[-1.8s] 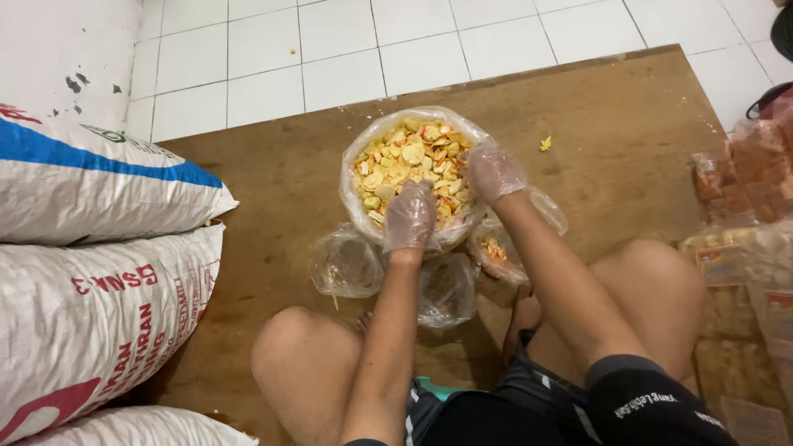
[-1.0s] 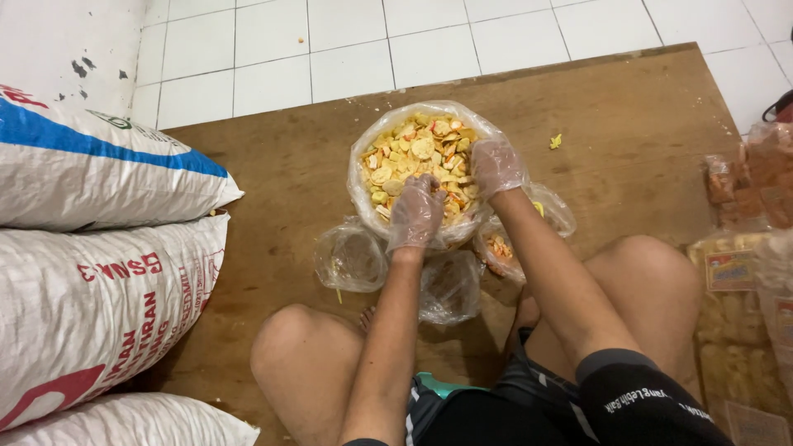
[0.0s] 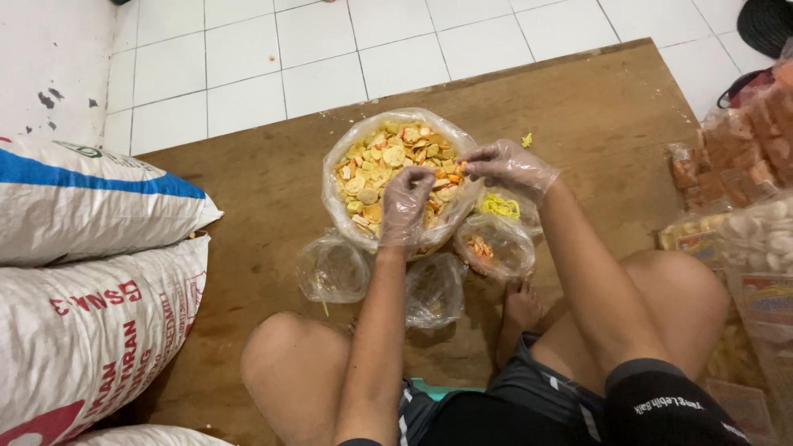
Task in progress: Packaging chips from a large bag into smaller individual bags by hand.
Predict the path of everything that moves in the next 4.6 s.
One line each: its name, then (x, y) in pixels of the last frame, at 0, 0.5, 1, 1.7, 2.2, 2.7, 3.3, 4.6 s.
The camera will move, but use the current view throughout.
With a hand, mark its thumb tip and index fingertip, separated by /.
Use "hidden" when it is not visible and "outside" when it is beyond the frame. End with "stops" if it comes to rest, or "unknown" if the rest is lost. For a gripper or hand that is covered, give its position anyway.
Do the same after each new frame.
orange-edged chip piece: (462, 166) (489, 176) hidden hidden hidden hidden hidden hidden
pale yellow chip piece: hidden hidden hidden hidden hidden (449, 162) (484, 181) hidden
left hand: (437, 176)/(433, 169) (483, 220)/(492, 216) (408, 188)/(410, 192) (427, 202)/(430, 200) (435, 213)/(436, 210) (430, 211)/(433, 210) (434, 179)/(433, 176) (403, 174)/(403, 178)
right hand: (463, 171)/(459, 163) (494, 179)/(493, 175) (488, 189)/(494, 187) (453, 177)/(455, 179) (449, 176)/(457, 173) (453, 165)/(454, 155) (485, 181)/(484, 172) (492, 197)/(490, 198)

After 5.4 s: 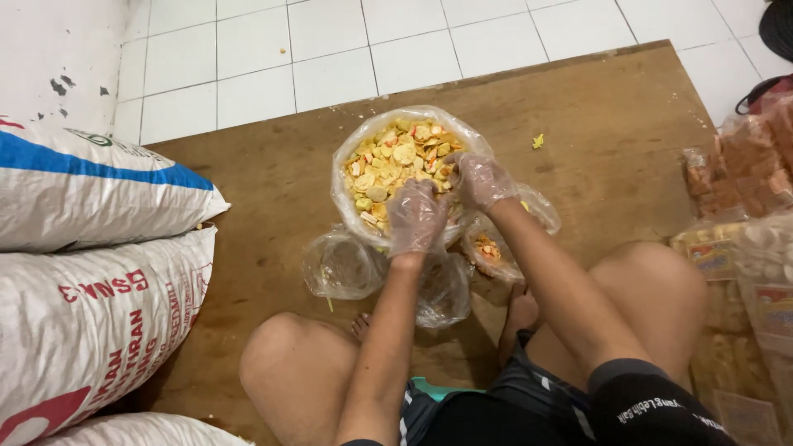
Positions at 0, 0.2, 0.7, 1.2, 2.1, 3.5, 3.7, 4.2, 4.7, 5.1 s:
small chip piece: hidden hidden (456, 165) (483, 182) hidden hidden hidden hidden hidden hidden
left hand: (448, 203)/(435, 204) (446, 207)/(435, 207) (434, 212)/(439, 219) (431, 209)/(436, 215) (479, 197)/(479, 194) (421, 192)/(424, 195) (426, 194)/(420, 196) (416, 179)/(419, 176) (444, 188)/(437, 177) (432, 182)/(432, 181)
right hand: (451, 181)/(446, 169) (452, 179)/(448, 167) (456, 172)/(455, 161) (488, 193)/(485, 183) (504, 186)/(497, 180) (450, 178)/(444, 174) (448, 176)/(448, 174) (480, 174)/(477, 170) (507, 219)/(505, 221) (489, 211)/(491, 211)

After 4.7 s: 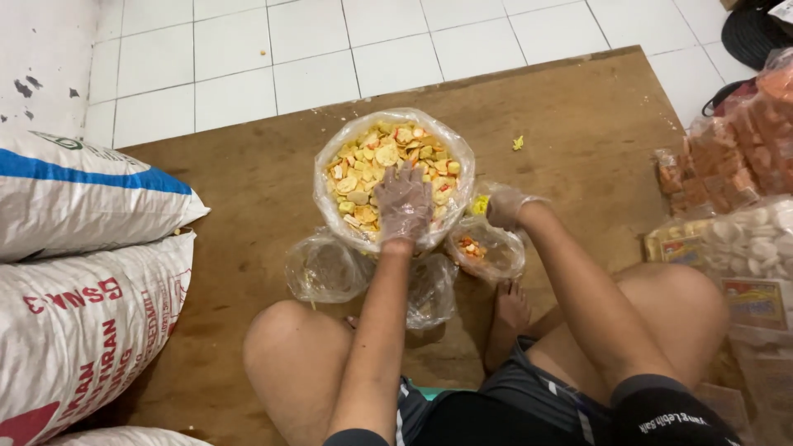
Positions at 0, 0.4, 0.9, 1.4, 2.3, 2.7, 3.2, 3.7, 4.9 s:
left hand: (427, 189)/(419, 177) (415, 182)/(415, 181) (410, 171)/(409, 175) (414, 171)/(409, 176) (496, 215)/(489, 206) (494, 209)/(487, 214) (423, 195)/(411, 186) (415, 205)/(408, 183) (339, 158)/(345, 167)
right hand: (489, 218)/(487, 221) (472, 211)/(474, 211) (462, 204)/(473, 203) (452, 205)/(467, 206) (497, 178)/(500, 181) (494, 176)/(495, 178) (433, 170)/(428, 158) (421, 161)/(430, 158) (469, 202)/(472, 205)

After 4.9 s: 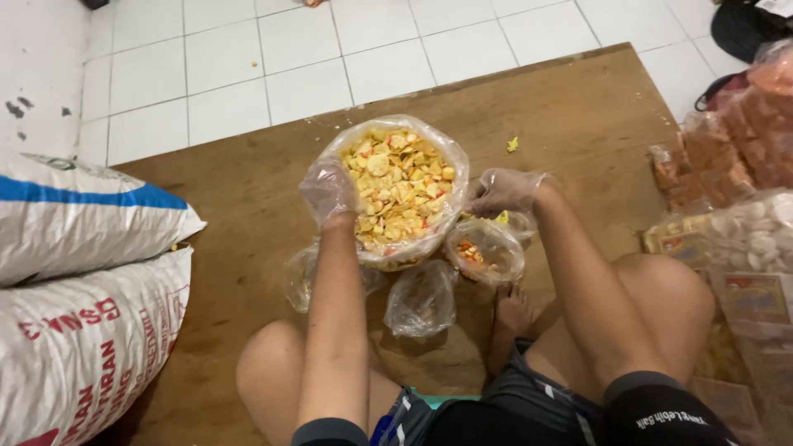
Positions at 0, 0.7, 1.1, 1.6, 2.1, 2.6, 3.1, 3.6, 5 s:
left hand: (335, 170)/(341, 179) (395, 161)/(391, 164) (493, 226)/(490, 232) (496, 202)/(492, 215) (391, 181)/(390, 188) (389, 199)/(387, 201) (400, 189)/(396, 191) (405, 182)/(408, 182) (414, 184)/(416, 182)
right hand: (468, 210)/(471, 212) (478, 211)/(483, 216) (510, 208)/(513, 213) (497, 218)/(506, 224) (447, 177)/(443, 173) (431, 198)/(438, 191) (442, 208)/(448, 193) (437, 186)/(442, 188) (441, 189)/(436, 189)

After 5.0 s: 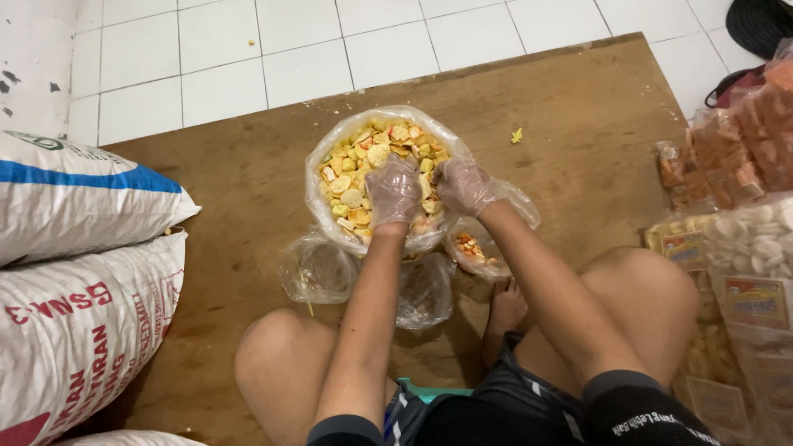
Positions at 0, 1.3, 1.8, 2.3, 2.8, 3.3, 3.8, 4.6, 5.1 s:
yellow chip piece: hidden hidden hidden hidden (452, 145) (491, 162) hidden hidden hidden
left hand: (412, 177)/(414, 175) (360, 160)/(363, 160) (351, 161)/(347, 165) (362, 161)/(363, 166) (435, 174)/(433, 174) (497, 231)/(490, 234) (404, 190)/(397, 194) (426, 196)/(420, 197) (438, 206)/(432, 193)
right hand: (440, 184)/(435, 183) (431, 176)/(425, 166) (427, 179)/(424, 173) (427, 180)/(425, 173) (448, 150)/(451, 138) (494, 163)/(488, 154) (493, 217)/(488, 216) (443, 196)/(450, 187) (454, 169)/(453, 164)

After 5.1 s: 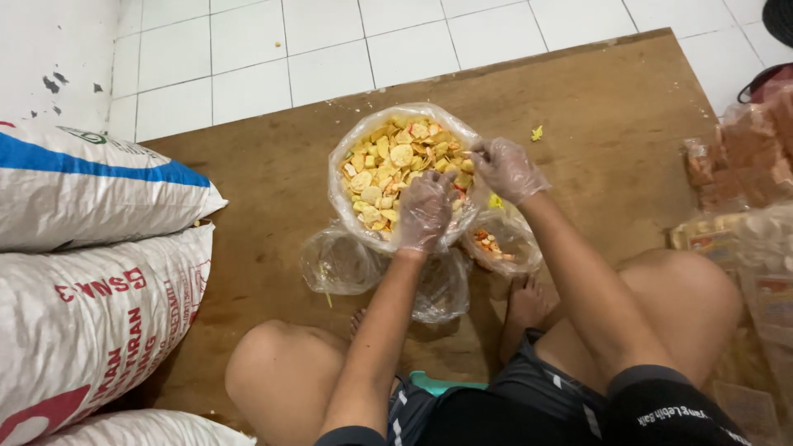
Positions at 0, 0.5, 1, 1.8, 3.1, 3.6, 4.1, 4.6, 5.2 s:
pale chip piece: hidden hidden hidden hidden hidden hidden (471, 151) (489, 150) hidden
left hand: (456, 196)/(450, 184) (455, 193)/(446, 193) (451, 186)/(446, 187) (445, 186)/(439, 192) (434, 152)/(421, 152) (434, 160)/(427, 160) (472, 176)/(471, 174) (488, 207)/(498, 203) (408, 180)/(407, 183)
right hand: (472, 160)/(470, 155) (507, 195)/(518, 199) (494, 192)/(517, 193) (468, 176)/(470, 171) (472, 165)/(481, 159) (475, 170)/(479, 170) (469, 159)/(479, 160) (488, 157)/(490, 158) (515, 215)/(523, 212)

